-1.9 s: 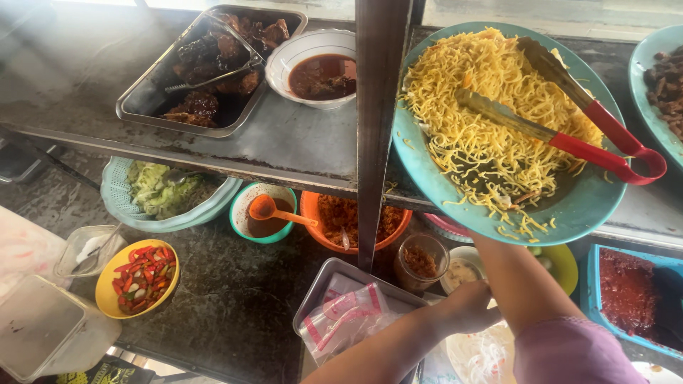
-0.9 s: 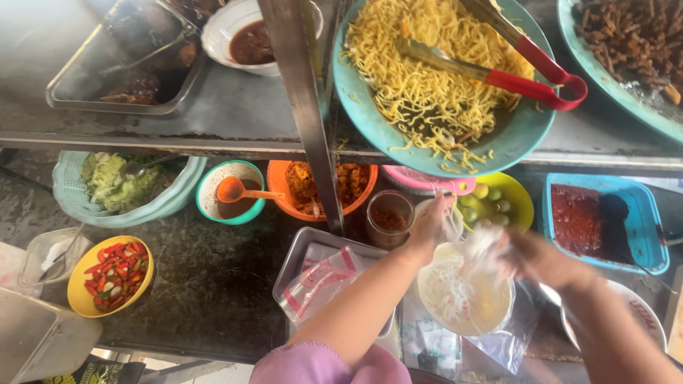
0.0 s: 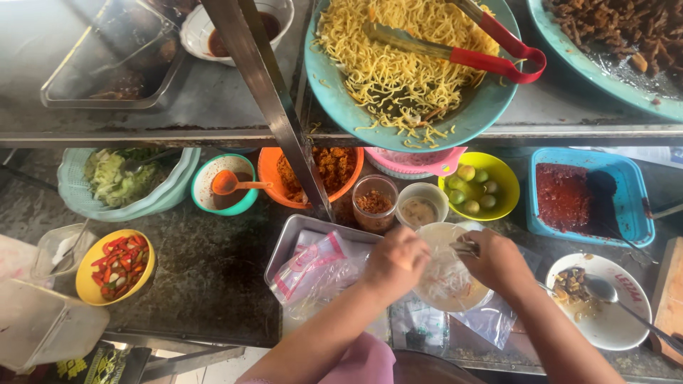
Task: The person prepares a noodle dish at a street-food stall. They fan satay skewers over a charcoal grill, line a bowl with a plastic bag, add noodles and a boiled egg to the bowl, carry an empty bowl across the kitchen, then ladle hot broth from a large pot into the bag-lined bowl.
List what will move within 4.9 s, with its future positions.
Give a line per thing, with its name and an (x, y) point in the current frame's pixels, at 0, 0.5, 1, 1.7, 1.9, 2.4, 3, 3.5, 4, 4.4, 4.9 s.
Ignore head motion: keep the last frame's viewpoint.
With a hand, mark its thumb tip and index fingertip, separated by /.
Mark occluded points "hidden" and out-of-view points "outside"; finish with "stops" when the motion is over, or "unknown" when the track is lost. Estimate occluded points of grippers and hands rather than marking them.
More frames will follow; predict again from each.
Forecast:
pale blue-grey bowl of shredded chicken: hidden hidden hidden hidden hidden (589, 260) outside outside outside outside outside
boiled egg half: hidden hidden hidden hidden hidden (591, 250) outside outside outside outside outside
metal spoon: hidden hidden hidden hidden hidden (662, 370) outside outside hidden hidden hidden
left hand: (426, 261)/(426, 256) (416, 251)/(422, 243) (426, 264)/(427, 249) (413, 275)/(413, 252) (422, 269)/(421, 246) (508, 266)/(502, 236) outside outside outside outside outside
right hand: (459, 252)/(461, 242) (434, 252)/(432, 241) (451, 261)/(446, 231) (545, 107)/(543, 106) (566, 102)/(562, 102) (658, 305)/(649, 288) outside outside outside outside unknown

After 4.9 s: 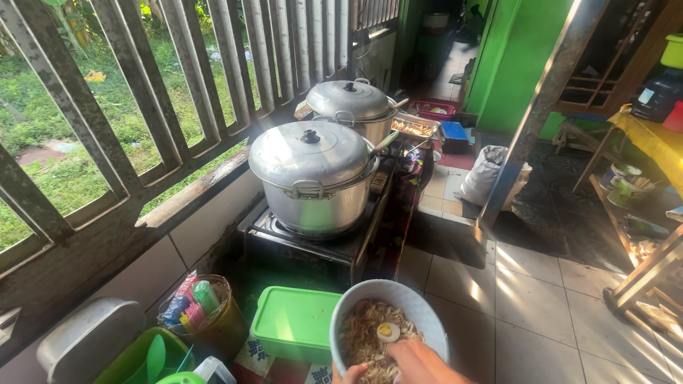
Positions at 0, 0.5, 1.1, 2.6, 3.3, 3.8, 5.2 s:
pale blue-grey bowl of shredded chicken: (388, 336) (378, 340) outside hidden hidden hidden hidden
boiled egg half: (387, 332) (377, 329) (311, 380) hidden hidden hidden hidden
left hand: (363, 362)/(351, 327) (353, 365)/(339, 345) outside unknown
right hand: (396, 370)/(386, 348) (397, 365)/(383, 346) outside/(326, 380) unknown

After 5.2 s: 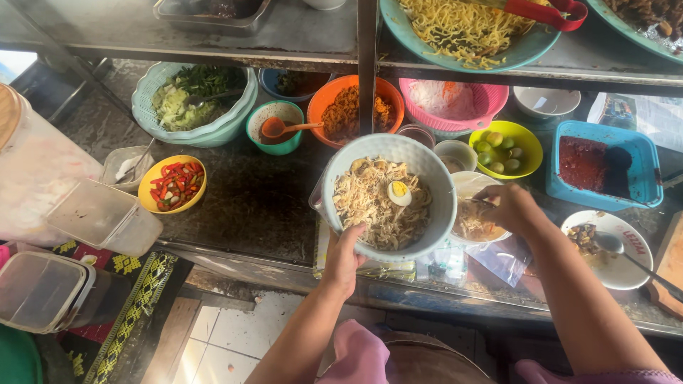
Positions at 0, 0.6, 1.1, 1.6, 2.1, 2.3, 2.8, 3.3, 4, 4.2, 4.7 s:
pale blue-grey bowl of shredded chicken: (388, 197) (392, 195) (422, 197) (476, 161) (549, 183) (557, 160) hidden hidden hidden hidden hidden
boiled egg half: (399, 192) (402, 191) (431, 190) (478, 168) (552, 170) hidden hidden hidden (461, 196) (453, 198) (446, 200)
metal spoon: (472, 201) (486, 190) (424, 236) (456, 198) (522, 212) hidden hidden hidden hidden hidden hidden
left hand: (360, 226)/(353, 208) (363, 223)/(356, 207) (386, 217)/(381, 199) (431, 174)/(426, 171) (497, 172)/(494, 179) (509, 147)/(505, 153) (517, 95)/(511, 97) (520, 102)/(512, 99) (459, 190)/(467, 188) (451, 194)/(457, 190) (448, 203)/(451, 196)
right hand: (484, 216)/(479, 198) (502, 198)/(494, 186) (440, 219)/(425, 198) (484, 173)/(479, 154) (551, 174)/(553, 149) (573, 166)/(572, 144) (548, 116)/(554, 106) (550, 131)/(556, 121) (515, 248)/(514, 239) (499, 264)/(494, 255) (512, 226)/(507, 218)

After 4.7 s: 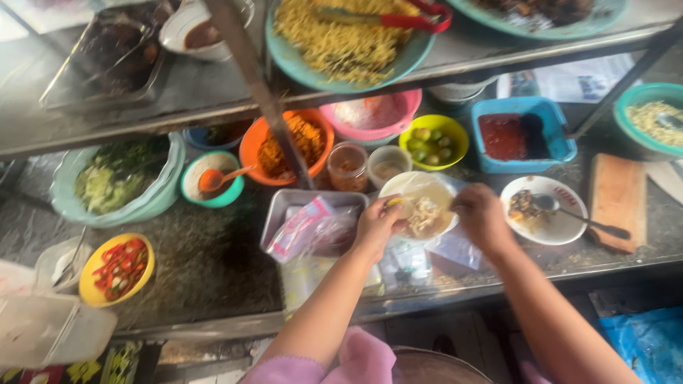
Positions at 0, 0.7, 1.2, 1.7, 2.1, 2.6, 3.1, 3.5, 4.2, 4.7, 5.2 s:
boiled egg half: (396, 203) (553, 181) (515, 168) (437, 189) (410, 209) (413, 214) (407, 212) stops
kitchen knife: hidden outside (679, 215) (438, 212) (424, 225) stops
left hand: (398, 206)/(399, 198) (499, 202)/(500, 194) (467, 194)/(465, 186) (419, 205)/(420, 191) (407, 217)/(411, 206) (405, 221)/(410, 215) (401, 218)/(406, 212) (400, 217)/(405, 212) (398, 218)/(404, 210) (398, 217)/(404, 207) (396, 222)/(397, 204)
right hand: (460, 211)/(454, 205) (672, 209)/(676, 190) (662, 220)/(668, 210) (458, 229)/(455, 214) (439, 240)/(436, 227) (442, 249)/(437, 236) (439, 243)/(433, 233) (435, 243)/(432, 236) (436, 239)/(433, 232) stops

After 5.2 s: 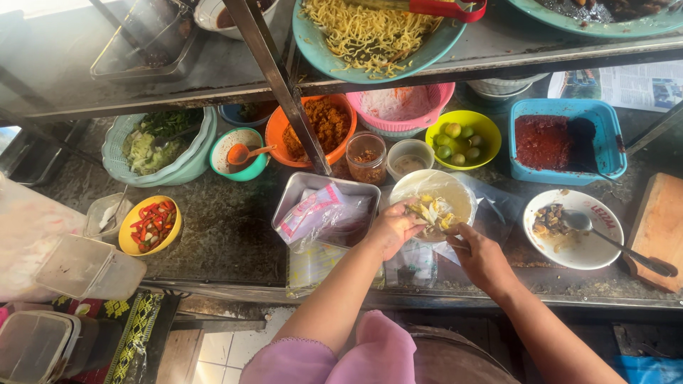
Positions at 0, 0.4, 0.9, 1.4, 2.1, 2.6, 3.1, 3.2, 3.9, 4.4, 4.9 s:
boiled egg half: (414, 210) (418, 208) (436, 210) (436, 210) (436, 210) (436, 210) (436, 210) (436, 210) hidden hidden hidden
kitchen knife: (441, 229) (438, 230) (438, 231) (437, 229) (500, 232) (490, 217) hidden hidden hidden hidden hidden
left hand: (415, 218)/(419, 200) (414, 212)/(413, 192) (414, 214)/(409, 190) (403, 189)/(411, 190) (421, 214)/(409, 190) (411, 227)/(395, 194) (406, 229)/(387, 197) (406, 230)/(386, 198) (354, 273)/(340, 239) outside outside
right hand: (451, 242)/(451, 232) (449, 243)/(449, 234) (448, 245)/(447, 234) (454, 246)/(451, 233) (500, 261)/(512, 239) (482, 253)/(495, 225) (448, 204)/(446, 195) (437, 206)/(434, 194) (341, 248)/(322, 232) outside outside

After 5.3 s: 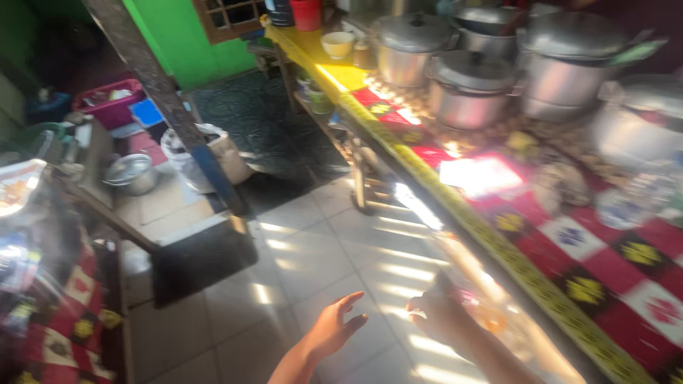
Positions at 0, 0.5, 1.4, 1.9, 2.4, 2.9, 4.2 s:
empty cream bowl: (337, 44) (337, 44) (337, 44) (337, 44) (334, 62) (353, 109) outside
left hand: (366, 319)/(361, 293) (312, 219)/(311, 203) (281, 116)/(282, 110) (298, 95)/(300, 90) (316, 73)/(318, 72) (346, 120)/(365, 124) outside
right hand: (417, 318)/(413, 310) (372, 221)/(373, 216) (334, 102)/(339, 97) (340, 74)/(349, 60) (342, 91)/(345, 85) (341, 144)/(351, 142) outside

